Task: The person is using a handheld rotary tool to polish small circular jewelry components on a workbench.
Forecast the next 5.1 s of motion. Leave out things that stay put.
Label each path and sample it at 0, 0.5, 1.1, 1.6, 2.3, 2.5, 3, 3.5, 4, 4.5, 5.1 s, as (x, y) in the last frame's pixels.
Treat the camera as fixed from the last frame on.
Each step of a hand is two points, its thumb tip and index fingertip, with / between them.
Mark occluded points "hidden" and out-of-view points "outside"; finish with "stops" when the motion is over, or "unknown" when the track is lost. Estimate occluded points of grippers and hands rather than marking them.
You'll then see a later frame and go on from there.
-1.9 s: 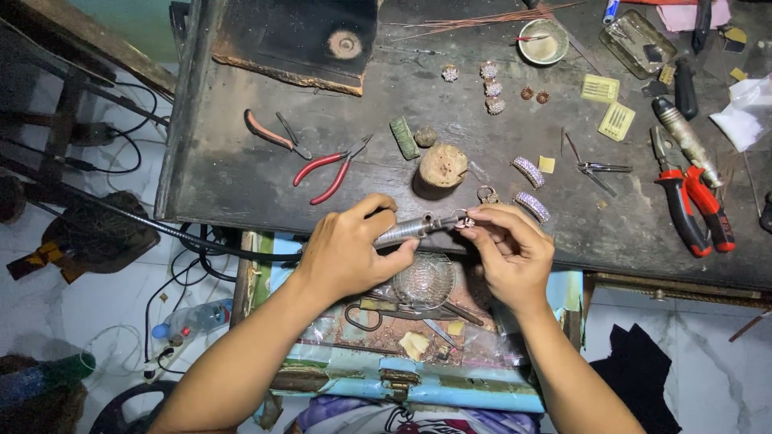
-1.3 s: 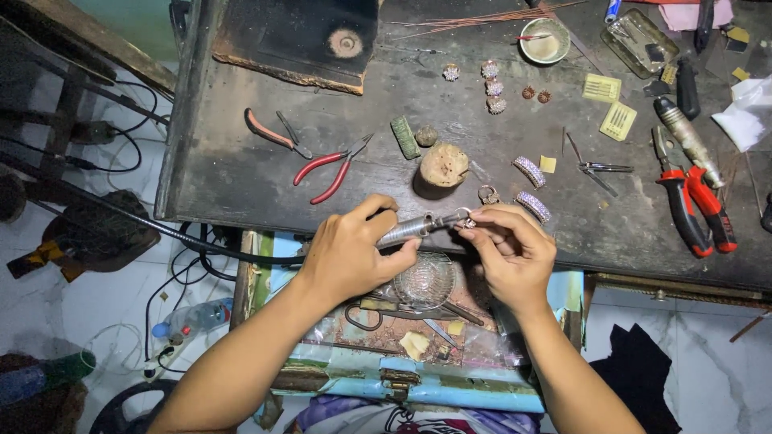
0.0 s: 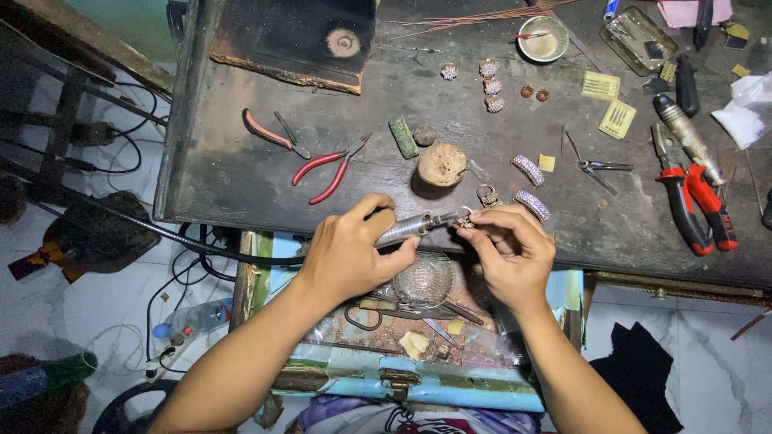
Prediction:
right hand: (466, 226)/(476, 218) (465, 223)/(473, 215) (466, 220)/(470, 214) (494, 214)/(485, 203) (470, 228)/(475, 203) (467, 229)/(472, 206) (466, 228)/(468, 208) (465, 228)/(468, 209) (464, 226)/(467, 208) (468, 229)/(472, 207) (468, 231)/(474, 211)

